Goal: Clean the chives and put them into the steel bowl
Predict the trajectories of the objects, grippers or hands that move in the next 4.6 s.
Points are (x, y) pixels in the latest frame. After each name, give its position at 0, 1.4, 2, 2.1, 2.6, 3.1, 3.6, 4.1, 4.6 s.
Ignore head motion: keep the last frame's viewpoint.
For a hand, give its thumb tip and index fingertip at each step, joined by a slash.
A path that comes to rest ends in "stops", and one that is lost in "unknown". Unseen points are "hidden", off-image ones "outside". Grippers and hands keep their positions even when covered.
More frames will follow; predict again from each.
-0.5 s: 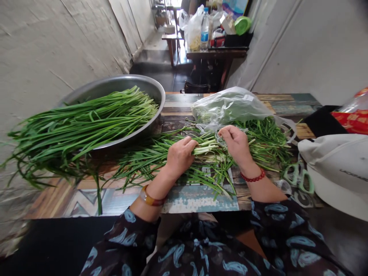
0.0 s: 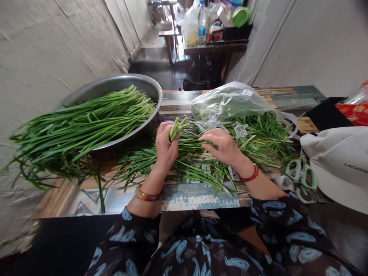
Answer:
small bunch of chives: (174, 132) (185, 139) (189, 141) (190, 141) (187, 137) (177, 132) (183, 136) (183, 135) (175, 132)
left hand: (179, 129)/(180, 135) (194, 139)/(193, 145) (197, 142)/(188, 150) (197, 142)/(189, 150) (194, 140)/(191, 147) (186, 131)/(187, 136) (193, 137)/(193, 141) (193, 139)/(192, 143) (188, 134)/(185, 137)
right hand: (204, 144)/(201, 142) (211, 134)/(210, 139) (225, 124)/(223, 125) (217, 129)/(216, 126) (213, 132)/(210, 135) (211, 137)/(210, 138) (213, 132)/(212, 137) (212, 134)/(211, 137) (212, 135)/(210, 138)

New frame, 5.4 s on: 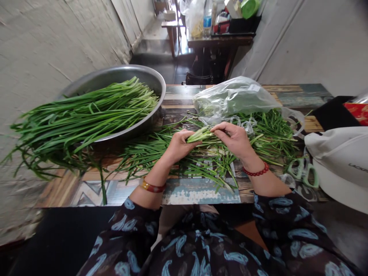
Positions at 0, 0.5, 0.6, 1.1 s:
right hand: (214, 132)/(211, 132) (209, 134)/(210, 137) (209, 134)/(210, 137) (221, 124)/(220, 130)

